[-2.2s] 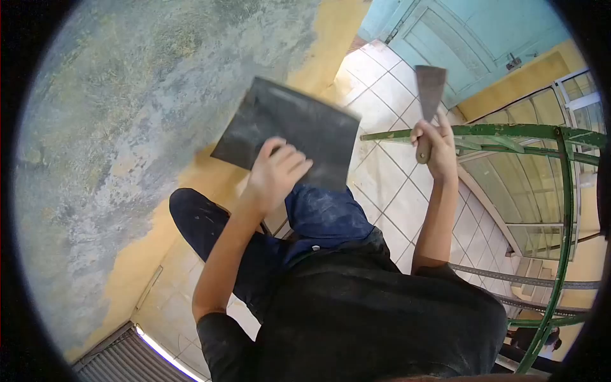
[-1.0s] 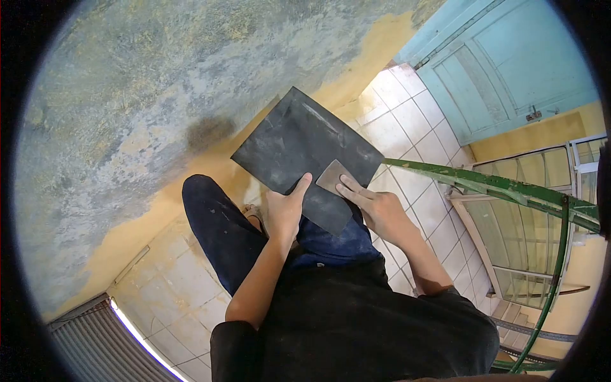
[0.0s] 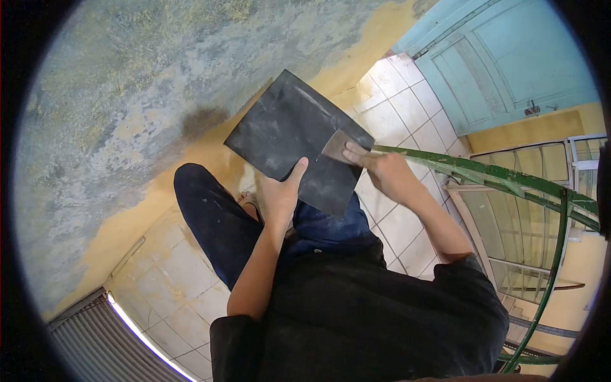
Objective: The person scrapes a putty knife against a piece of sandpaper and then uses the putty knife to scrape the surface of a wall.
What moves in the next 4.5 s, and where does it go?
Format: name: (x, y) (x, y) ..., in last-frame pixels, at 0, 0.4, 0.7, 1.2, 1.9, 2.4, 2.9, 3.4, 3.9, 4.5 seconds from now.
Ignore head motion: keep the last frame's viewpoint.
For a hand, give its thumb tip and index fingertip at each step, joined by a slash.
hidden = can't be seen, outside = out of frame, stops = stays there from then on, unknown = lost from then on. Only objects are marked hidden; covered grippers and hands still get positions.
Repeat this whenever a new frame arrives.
large black sandpaper sheet: (300, 141) (300, 142) (303, 143) (309, 139) (313, 140) (312, 140) (315, 138) stops
putty knife: (354, 155) (345, 180) (345, 186) (361, 154) (354, 192) (361, 163) (359, 173) (354, 203) (365, 165) (359, 174)
left hand: (302, 161)/(285, 156) (299, 160)/(287, 160) (301, 163)/(283, 156) (311, 160)/(299, 155) (312, 163)/(297, 160) (310, 163)/(293, 158) (310, 162)/(292, 156) (310, 164)/(289, 156) (316, 162)/(296, 154) (313, 162)/(296, 157)
right hand: (370, 170)/(347, 158) (367, 194)/(338, 181) (362, 196)/(337, 187) (375, 184)/(364, 174) (374, 194)/(357, 185) (370, 181)/(348, 169) (374, 191)/(351, 181) (364, 211)/(350, 205) (374, 182)/(363, 171) (368, 193)/(352, 182)

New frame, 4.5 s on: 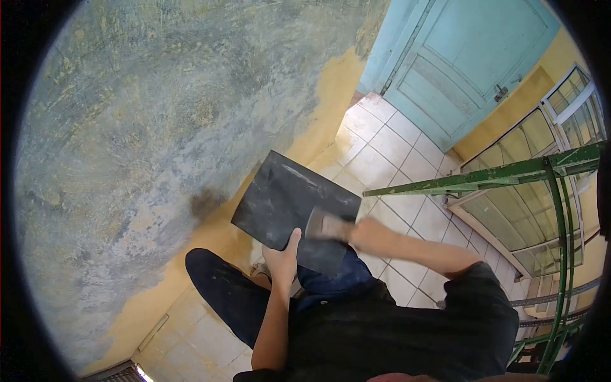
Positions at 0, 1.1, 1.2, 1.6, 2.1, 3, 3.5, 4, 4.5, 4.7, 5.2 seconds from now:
putty knife: (340, 229) (341, 218) (338, 248) (340, 229) (357, 205) (350, 215) (354, 225) (349, 233) (351, 223) (356, 210) (353, 231)
right hand: (352, 243)/(336, 238) (353, 239)/(341, 233) (351, 242)/(341, 237) (353, 239)/(338, 232) (352, 210)/(344, 199) (328, 213)/(350, 215) (331, 223)/(353, 224) (326, 232)/(351, 230) (325, 227)/(350, 225) (327, 217)/(352, 219) (326, 238)/(353, 236)

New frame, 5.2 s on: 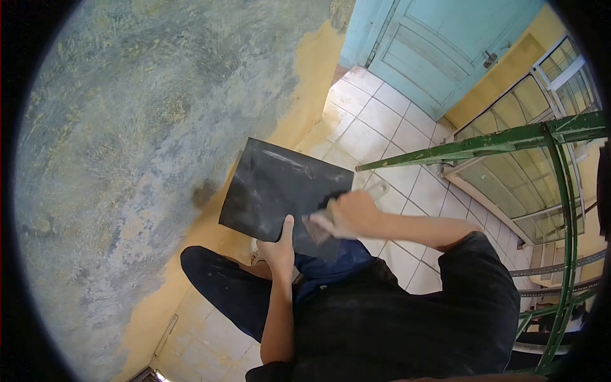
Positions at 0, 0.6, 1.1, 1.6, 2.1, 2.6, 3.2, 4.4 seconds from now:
putty knife: (344, 211) (345, 205) (339, 206) (341, 186) (335, 205) (340, 207) (341, 208) (335, 190)
right hand: (316, 221)/(344, 215) (320, 211)/(346, 209) (312, 212)/(339, 208) (313, 195)/(340, 195) (308, 212)/(336, 206) (312, 213)/(340, 210) (315, 208)/(342, 206) (305, 194)/(334, 193)

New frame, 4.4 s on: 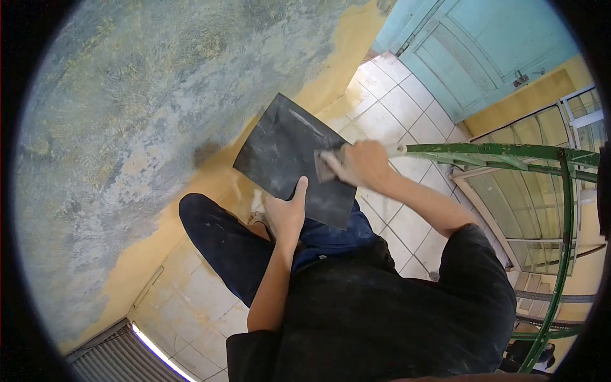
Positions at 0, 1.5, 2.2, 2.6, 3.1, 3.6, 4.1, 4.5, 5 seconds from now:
putty knife: (356, 159) (358, 156) (360, 152) (357, 165) (358, 161) (356, 174) (359, 159) (358, 157) (356, 171)
right hand: (326, 156)/(353, 161) (327, 156)/(354, 160) (331, 147)/(357, 154) (327, 167)/(353, 168) (329, 160)/(356, 165) (327, 176)/(354, 178) (329, 159)/(355, 163) (329, 153)/(354, 157) (327, 168)/(352, 171)

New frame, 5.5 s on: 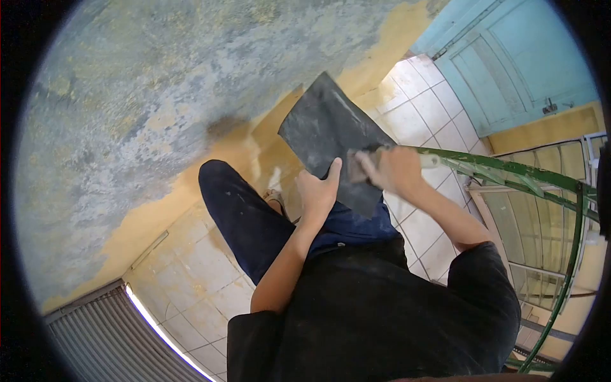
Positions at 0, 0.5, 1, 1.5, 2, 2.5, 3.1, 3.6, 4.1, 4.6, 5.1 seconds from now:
large black sandpaper sheet: (336, 141) (329, 142) (332, 144) (258, 167) (226, 216) (251, 196) (249, 222) (242, 221) (238, 212) (251, 210) (263, 228)
putty knife: (390, 164) (393, 150) (418, 115) (418, 125) (311, 184) (337, 198) (325, 219) (339, 201) (351, 171) (346, 177) (332, 171)
small worn gray sandpaper piece: hidden hidden hidden hidden hidden (162, 241) (236, 206) (247, 207) (255, 187) (269, 193) (277, 229)
left hand: (339, 158)/(328, 161) (339, 160)/(328, 162) (340, 160)/(327, 159) (267, 186)/(246, 169) (222, 239)/(208, 228) (160, 255)/(160, 253) (235, 222)/(227, 219) (245, 223)/(220, 208) (252, 183)/(229, 172) (273, 158)/(251, 141) (269, 199)/(253, 182)
right hand: (360, 157)/(383, 165) (365, 140)/(389, 153) (405, 101)/(419, 122) (411, 120)/(412, 121) (301, 208)/(299, 181) (316, 207)/(311, 196) (300, 223)/(306, 225) (330, 195)/(326, 197) (347, 171)/(348, 184) (339, 181)/(342, 165) (328, 181)/(330, 170)

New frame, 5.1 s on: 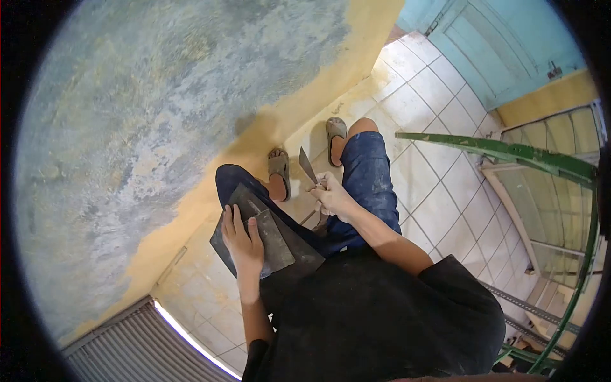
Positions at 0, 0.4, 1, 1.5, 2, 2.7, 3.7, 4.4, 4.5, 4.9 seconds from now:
putty knife: (315, 180) (305, 123) (297, 111) (290, 111) stops
left hand: (251, 221)/(235, 206) (262, 155)/(257, 152) (283, 103)/(285, 108) (278, 102)/(281, 107) (278, 101)/(280, 108) (278, 101)/(279, 107) (275, 103)/(274, 109) stops
right hand: (311, 192)/(314, 179) (307, 131)/(312, 123) (300, 118)/(303, 111) (289, 118)/(292, 108) (289, 114)/(291, 105) (289, 111)/(291, 104) (285, 112)/(287, 106) stops

